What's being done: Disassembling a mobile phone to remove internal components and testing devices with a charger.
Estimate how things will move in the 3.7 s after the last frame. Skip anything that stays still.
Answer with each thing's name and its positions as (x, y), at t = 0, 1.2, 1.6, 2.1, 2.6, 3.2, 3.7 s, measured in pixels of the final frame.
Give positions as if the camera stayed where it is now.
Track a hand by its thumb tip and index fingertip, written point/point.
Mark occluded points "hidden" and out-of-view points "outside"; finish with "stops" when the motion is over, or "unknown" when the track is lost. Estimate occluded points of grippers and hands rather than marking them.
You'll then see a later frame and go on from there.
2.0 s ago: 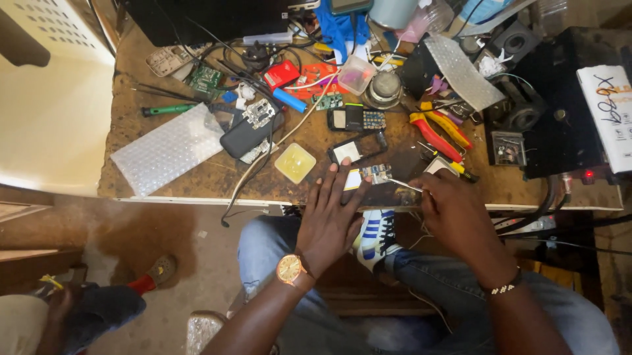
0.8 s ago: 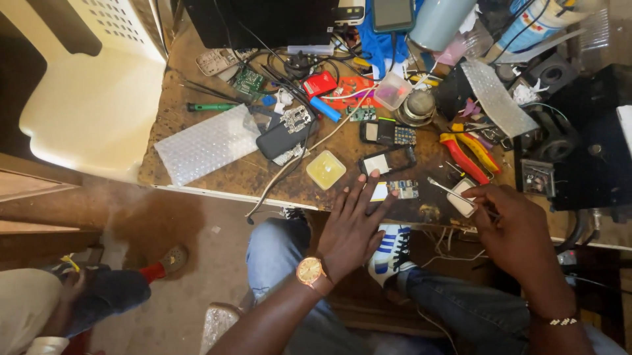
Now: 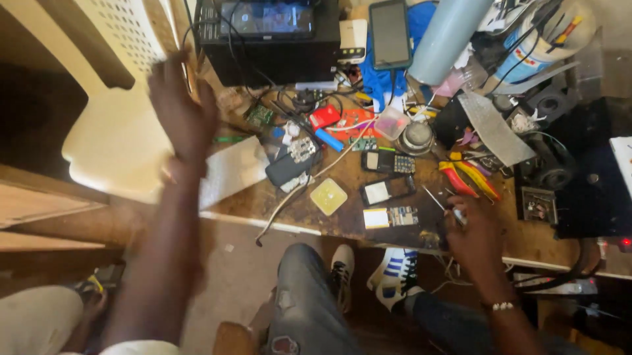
thin metal pry tool: (438, 202) (448, 212) (448, 212) (448, 212) (448, 212) (448, 212) hidden
black smartphone with lit screen: (267, 19) (267, 19) (267, 19) (266, 25) (267, 27) (272, 36) (467, 199)
left hand: (199, 78)/(192, 52) (202, 32)/(197, 30) (310, 107)/(304, 74) (247, 52)/outside (259, 56)/outside (261, 77)/(232, 32) (457, 243)/(420, 188)
right hand: (449, 216)/(450, 203) (498, 213)/(502, 199) (492, 218)/(494, 203) (485, 224)/(489, 202) (481, 228)/(483, 205) (484, 227)/(484, 208) (512, 259)/(466, 214)

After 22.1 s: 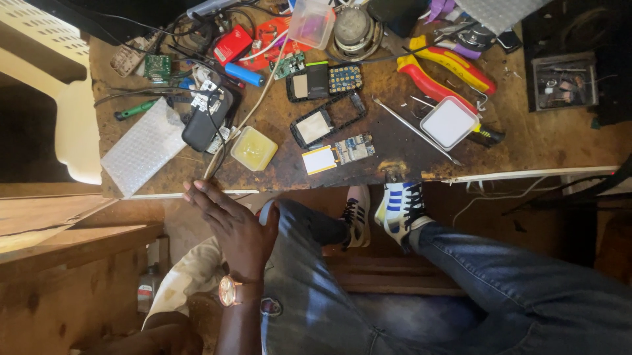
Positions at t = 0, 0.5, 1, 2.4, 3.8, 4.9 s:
black smartphone with lit screen: hidden hidden (344, 274) (165, 57) (120, 51) (168, 73)
black charging cable: hidden hidden hidden (19, 185) (3, 197) (50, 186)
left hand: (281, 200)/(200, 180) (274, 210)/(192, 182) (162, 174)/(98, 145) (123, 170)/(162, 188) (95, 184)/(146, 202) (190, 148)/(138, 83)

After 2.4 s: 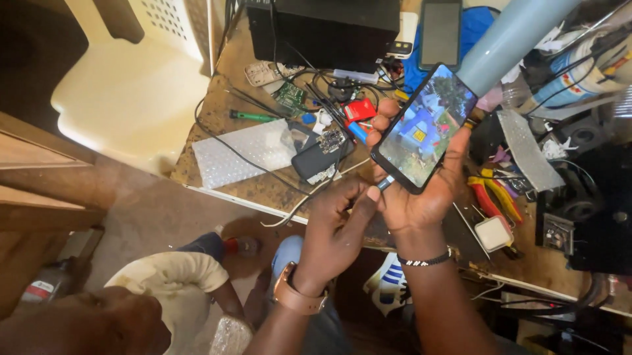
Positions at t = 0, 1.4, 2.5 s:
black smartphone with lit screen: (424, 128) (434, 122) (394, 131)
black charging cable: (242, 158) (232, 164) (221, 161)
left hand: (374, 190)/(379, 212) (368, 196)/(376, 220) (382, 186)/(349, 119)
right hand: (465, 130)/(391, 104) (475, 133)/(404, 106) (437, 151)/(370, 116)

